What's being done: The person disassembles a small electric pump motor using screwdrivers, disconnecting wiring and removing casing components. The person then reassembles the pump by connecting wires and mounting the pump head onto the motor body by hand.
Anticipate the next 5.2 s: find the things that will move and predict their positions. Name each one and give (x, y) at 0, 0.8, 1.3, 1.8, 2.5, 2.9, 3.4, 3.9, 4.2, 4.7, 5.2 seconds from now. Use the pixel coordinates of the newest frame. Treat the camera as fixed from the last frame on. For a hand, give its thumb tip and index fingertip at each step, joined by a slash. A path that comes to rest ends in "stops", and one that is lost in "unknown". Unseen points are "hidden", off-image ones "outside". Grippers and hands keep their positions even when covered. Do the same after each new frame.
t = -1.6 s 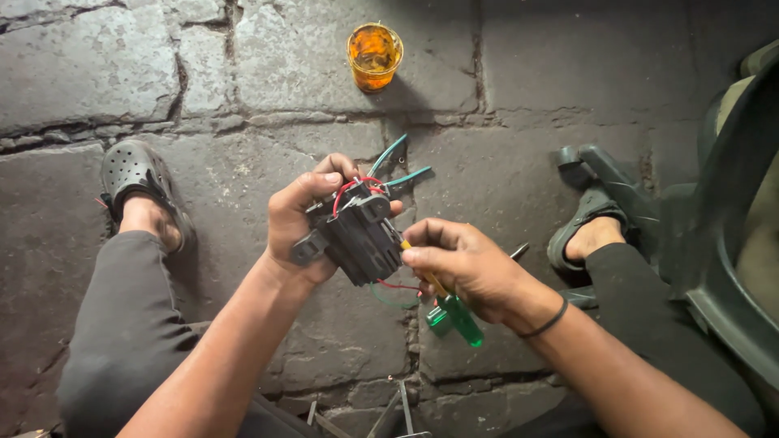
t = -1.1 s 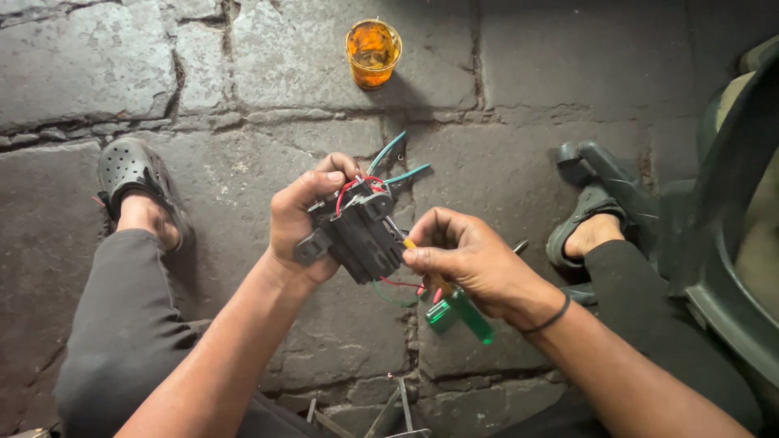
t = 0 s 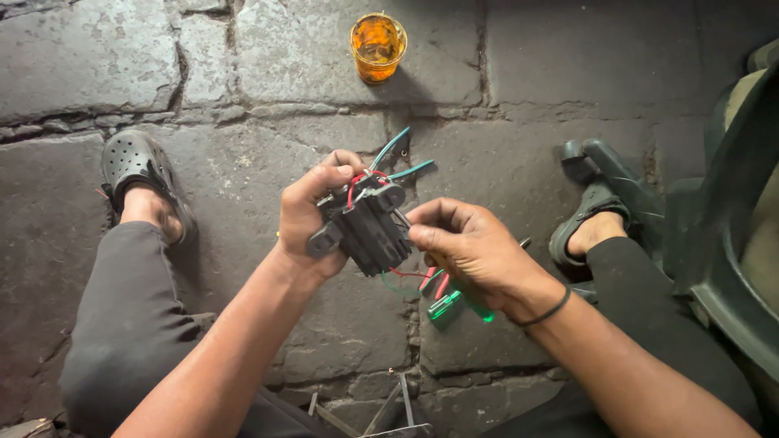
black pump motor with wires: (369, 229) (371, 225) (336, 208) (369, 214) (406, 213) (437, 205) (404, 209) (383, 200) (387, 204) (390, 208) (393, 210)
yellow-shaft screwdriver with green handle: (455, 280) (460, 279) (488, 245) (449, 246) (465, 220) (500, 185) (475, 203) (512, 177) (480, 193) (458, 203) (467, 210)
left hand: (343, 171)/(357, 168) (348, 167)/(362, 157) (308, 151)/(330, 142) (331, 173)/(342, 174) (281, 135)/(322, 121) (312, 140)/(340, 137) (350, 161)/(416, 174) (322, 147)/(403, 167) (336, 154)/(400, 169) (343, 156)/(403, 171) (349, 160)/(406, 178)
right hand: (417, 230)/(412, 226) (417, 228)/(415, 214) (468, 183)/(447, 180) (430, 223)/(424, 230) (433, 219)/(436, 205) (460, 226)/(463, 174) (452, 212)/(449, 174) (518, 180)/(511, 169) (482, 193)/(478, 179) (466, 209)/(462, 198) (462, 218)/(470, 201)

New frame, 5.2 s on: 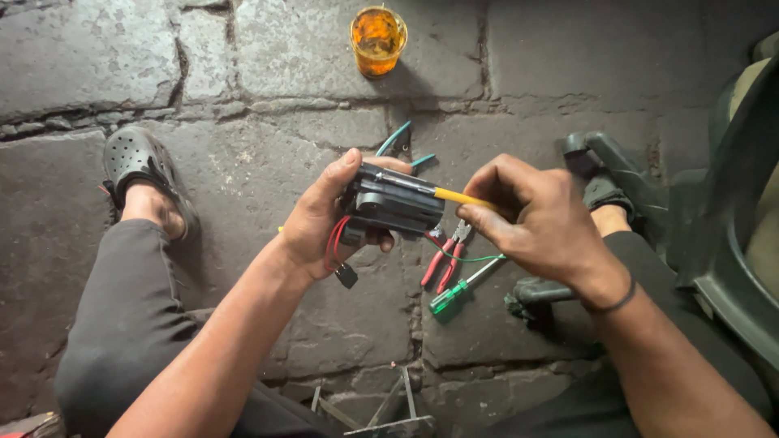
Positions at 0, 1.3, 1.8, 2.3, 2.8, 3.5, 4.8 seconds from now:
yellow-shaft screwdriver with green handle: (469, 201) (461, 199) (463, 202) (494, 186) (524, 186) (468, 196) (469, 198)
left hand: (350, 152)/(407, 169) (349, 149)/(412, 177) (356, 168)/(411, 181) (340, 161)/(403, 174) (331, 157)/(394, 161) (350, 169)/(409, 175) (359, 177)/(410, 179)
right hand: (464, 209)/(471, 192) (458, 210)/(462, 197) (458, 208)/(460, 196) (483, 188)/(490, 173) (510, 166)/(513, 152) (459, 203)/(450, 185) (456, 206)/(453, 190)

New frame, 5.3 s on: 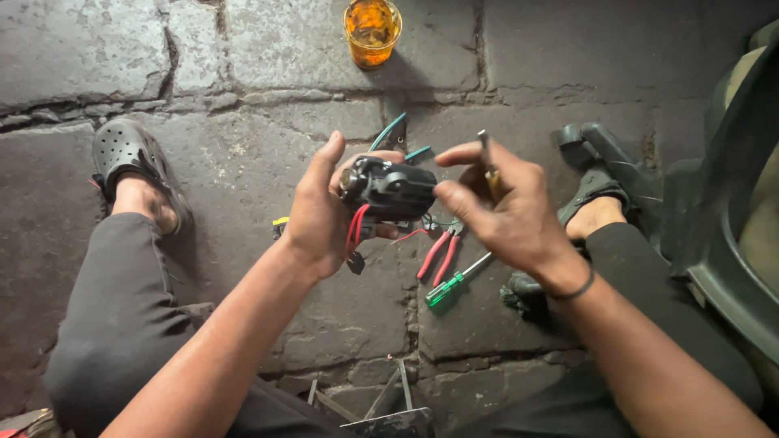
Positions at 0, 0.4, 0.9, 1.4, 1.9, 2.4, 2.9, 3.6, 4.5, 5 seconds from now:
black pump motor with wires: (389, 190) (393, 186) (405, 193) (362, 179) (304, 153) (270, 154) (274, 158) (283, 170) (277, 161) (276, 172)
yellow-shaft screwdriver with green handle: (493, 178) (482, 184) (493, 203) (570, 169) (439, 170) (395, 221) (403, 210) (396, 231) (416, 200) (410, 202)
left hand: (333, 136)/(401, 158) (343, 142)/(407, 158) (370, 166)/(422, 175) (334, 138)/(378, 154) (283, 109)/(303, 120) (228, 90)/(251, 111) (233, 94)/(251, 120) (244, 114)/(260, 129) (241, 100)/(258, 108) (246, 109)/(261, 132)
right hand: (442, 189)/(440, 165) (430, 182)/(429, 171) (463, 168)/(447, 173) (587, 79)/(556, 111) (421, 213)/(420, 177) (442, 257)/(421, 217) (468, 235)/(423, 212) (423, 263)/(407, 229) (446, 231)/(437, 195) (468, 224)/(426, 200)

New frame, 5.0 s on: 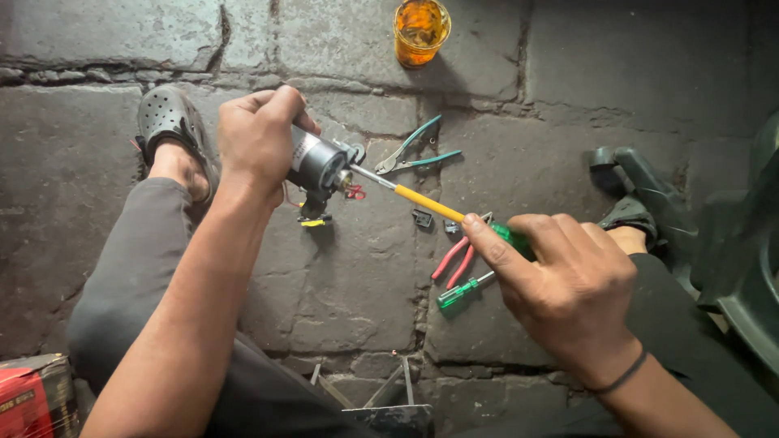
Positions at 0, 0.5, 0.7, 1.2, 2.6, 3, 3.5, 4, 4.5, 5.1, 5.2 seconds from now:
black pump motor with wires: (315, 163) (317, 158) (303, 149) (370, 171) (414, 217) (413, 218) (408, 213) (374, 172) (359, 169) (352, 174) (359, 176)
yellow-shaft screwdriver with green handle: (448, 213) (444, 214) (440, 198) hidden hidden hidden hidden (515, 218) (494, 247) (473, 265) (473, 265)
small black pump head: (450, 226) (450, 226) (450, 226) (450, 226) (450, 226) (450, 226) (450, 226) (450, 226) (450, 226) (455, 209) (453, 206)
left hand: (296, 98)/(307, 122) (305, 102)/(316, 116) (292, 83)/(295, 95) (361, 134)/(383, 146) (386, 153)/(438, 197) (390, 151)/(445, 197) (387, 139)/(439, 192) (359, 132)/(391, 146) (370, 152)/(373, 154) (368, 171)/(363, 166) (375, 183)/(363, 173)
right hand: (503, 243)/(466, 214) (467, 252)/(459, 215) (464, 241)/(465, 204) (461, 219)/(468, 194) (461, 210)/(462, 190) (460, 218)/(456, 200) (529, 168)/(505, 169) (495, 221)/(500, 219) (474, 272)/(491, 260) (441, 231)/(460, 209) (442, 229)/(458, 210)

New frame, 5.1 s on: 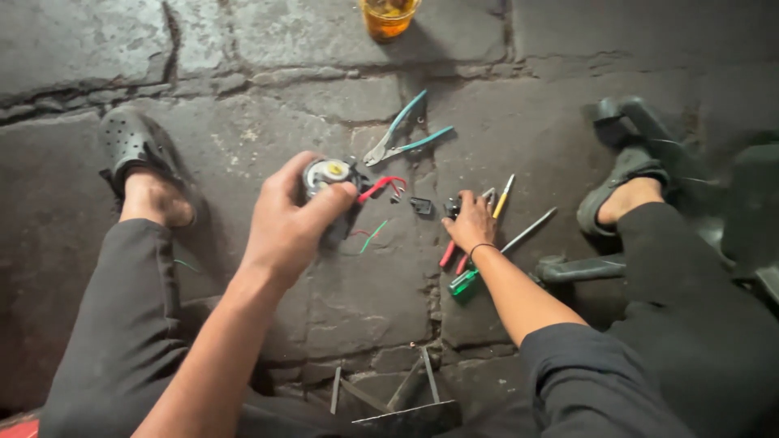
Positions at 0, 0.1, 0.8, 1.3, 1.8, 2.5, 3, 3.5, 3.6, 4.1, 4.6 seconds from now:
black pump motor with wires: (331, 195) (339, 196) (344, 202) (357, 205) (358, 231) (399, 253) (400, 250) (397, 244) (401, 239) (406, 243) (394, 251)
small black pump head: (454, 207) (452, 204) (488, 162) (514, 210) (538, 245) (459, 317) (472, 274) (444, 283) (421, 335) (410, 333) hidden
left hand: (348, 189)/(343, 182) (358, 201)/(344, 190) (367, 209)/(355, 186) (375, 209)/(369, 194) (373, 226)/(375, 222) (355, 196)/(420, 224) (363, 186)/(422, 236) (361, 185)/(415, 220) (359, 184)/(418, 207) (367, 190)/(424, 203) (349, 203)/(419, 227)
right hand: (444, 220)/(461, 193) (444, 217)/(459, 195) (473, 164)/(479, 137) (486, 192)/(478, 151) (478, 220)/(466, 171) (468, 243)/(449, 188) (504, 190)/(477, 162) (482, 212)/(473, 170) (466, 240)/(461, 182) (459, 243)/(457, 188) (530, 289)/(476, 160)

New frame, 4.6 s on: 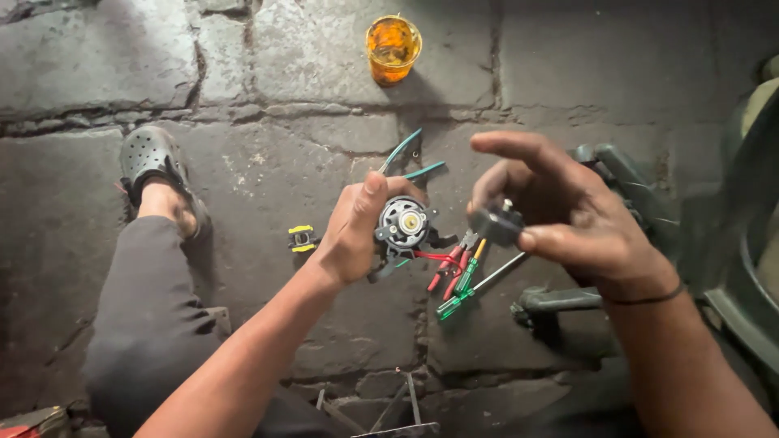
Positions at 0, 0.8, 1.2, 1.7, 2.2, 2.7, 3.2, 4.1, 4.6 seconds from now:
black pump motor with wires: (403, 226) (397, 223) (396, 225) (396, 222) (392, 213) (393, 214) (393, 215) (363, 207) (357, 210)
small black pump head: (498, 224) (694, 160) (510, 201) (479, 206) (472, 209) (474, 208) (460, 207) (515, 162) (488, 176)
left hand: (371, 175)/(424, 213) (363, 184)/(414, 203) (374, 194)/(411, 200) (365, 181)/(412, 201) (362, 169)/(399, 195) (362, 169)/(402, 197) (364, 168)/(404, 197) (328, 157)/(375, 190) (322, 158)/(371, 190)
right hand: (518, 243)/(477, 143) (712, 183)/(705, 43) (536, 223)/(499, 136) (511, 215)/(468, 175) (509, 207)/(457, 184) (505, 211)/(460, 180) (456, 233)/(471, 171) (507, 174)/(525, 149) (482, 189)/(496, 160)

